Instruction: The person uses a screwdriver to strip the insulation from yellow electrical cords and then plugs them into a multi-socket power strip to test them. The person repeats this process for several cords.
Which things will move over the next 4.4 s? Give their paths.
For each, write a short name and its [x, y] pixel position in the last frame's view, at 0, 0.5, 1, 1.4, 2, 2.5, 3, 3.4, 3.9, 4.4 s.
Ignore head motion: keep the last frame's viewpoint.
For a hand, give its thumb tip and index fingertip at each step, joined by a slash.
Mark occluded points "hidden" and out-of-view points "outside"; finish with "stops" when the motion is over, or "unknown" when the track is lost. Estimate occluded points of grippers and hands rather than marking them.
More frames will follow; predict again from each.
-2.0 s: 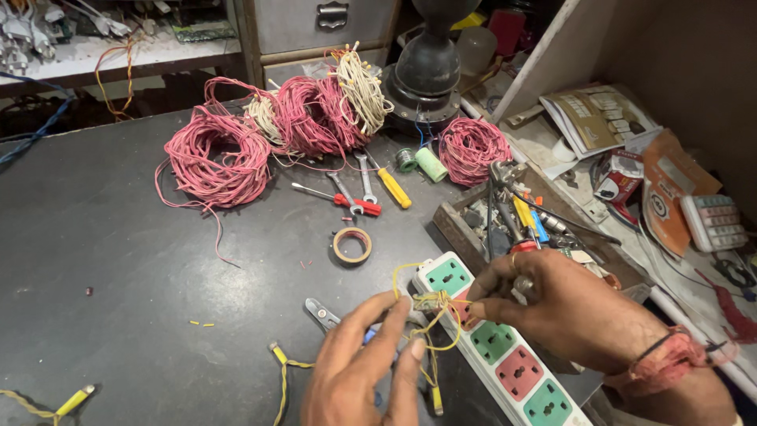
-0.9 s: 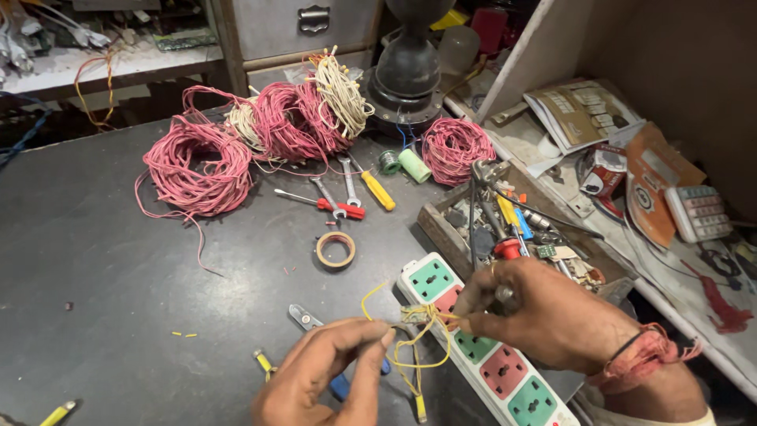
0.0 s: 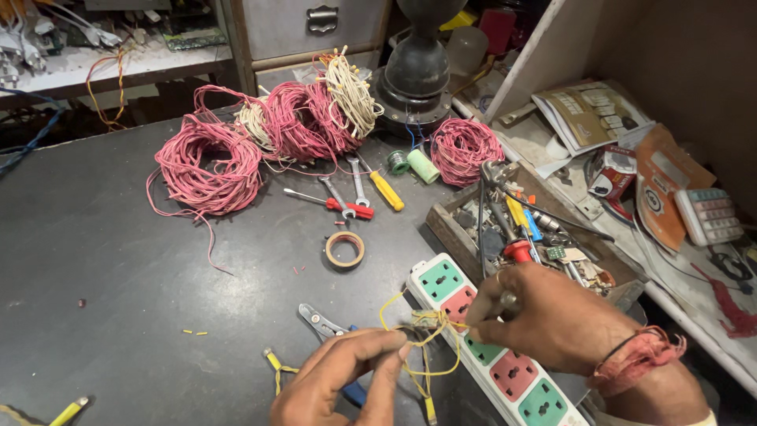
yellow string-light cord with small circuit board: [428, 324] [425, 322] [465, 321] [465, 326] [458, 327] [462, 330] [443, 336] [426, 341] [403, 348] [403, 348]
clear-handled tester screwdriver: [509, 302] [586, 269] [695, 248] [680, 252] [673, 253] [667, 253] [661, 253] [652, 252] [489, 238] [356, 292]
left hand: [396, 352]/[393, 339] [397, 364]/[396, 330] [419, 333]/[429, 308] [418, 336]/[433, 312] [419, 342]/[427, 307] [418, 341]/[436, 319] [417, 344]/[445, 318] [437, 356]/[442, 317] [389, 396]/[389, 380] [333, 390]/[333, 391]
right hand: [475, 335]/[482, 328] [517, 275]/[522, 272] [583, 200]/[586, 201] [578, 210]/[584, 214] [573, 210]/[580, 214] [571, 210]/[578, 216] [570, 216]/[569, 219] [570, 218]/[570, 225] [546, 194]/[491, 219] [414, 243]/[380, 265]

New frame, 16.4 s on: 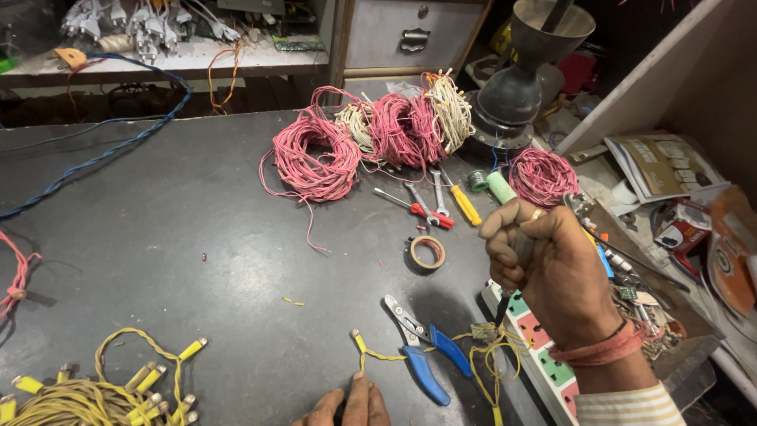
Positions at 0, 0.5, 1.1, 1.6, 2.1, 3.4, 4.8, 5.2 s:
clear-handled tester screwdriver: [515, 267] [517, 267] [445, 279] [417, 289] [416, 286] [414, 287] [508, 247] [441, 275]
right hand: [532, 221]/[491, 236] [534, 219]/[492, 235] [509, 230]/[455, 241] [472, 251]/[425, 260] [466, 252]/[421, 262] [465, 255]/[419, 262] [589, 205]/[531, 215] [501, 235]/[448, 247]

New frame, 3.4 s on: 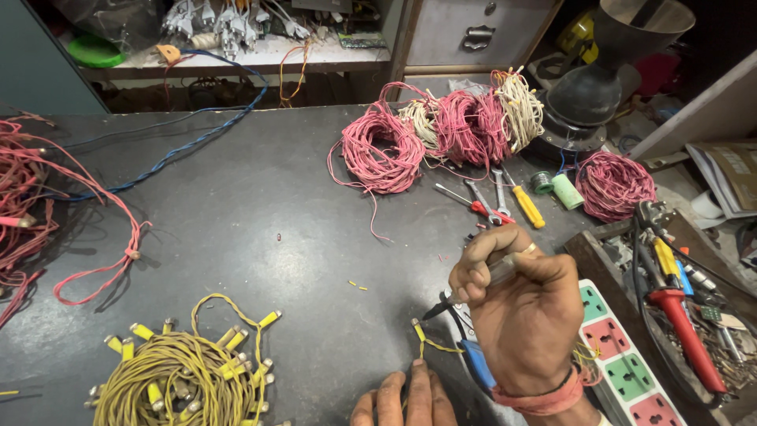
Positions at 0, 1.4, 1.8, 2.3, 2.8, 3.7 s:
clear-handled tester screwdriver: [477, 283] [584, 250] [509, 272] [597, 271] [581, 292] [683, 402]
left hand: [429, 370]/[422, 377] [422, 375]/[420, 378] [422, 366]/[419, 377] [424, 376]/[422, 379] [420, 378]/[418, 376] outside/[414, 371]
right hand: [533, 255]/[484, 259] [684, 211]/[613, 218] [577, 237]/[518, 245] [644, 221]/[579, 245] [607, 240]/[531, 260] outside/[689, 366]

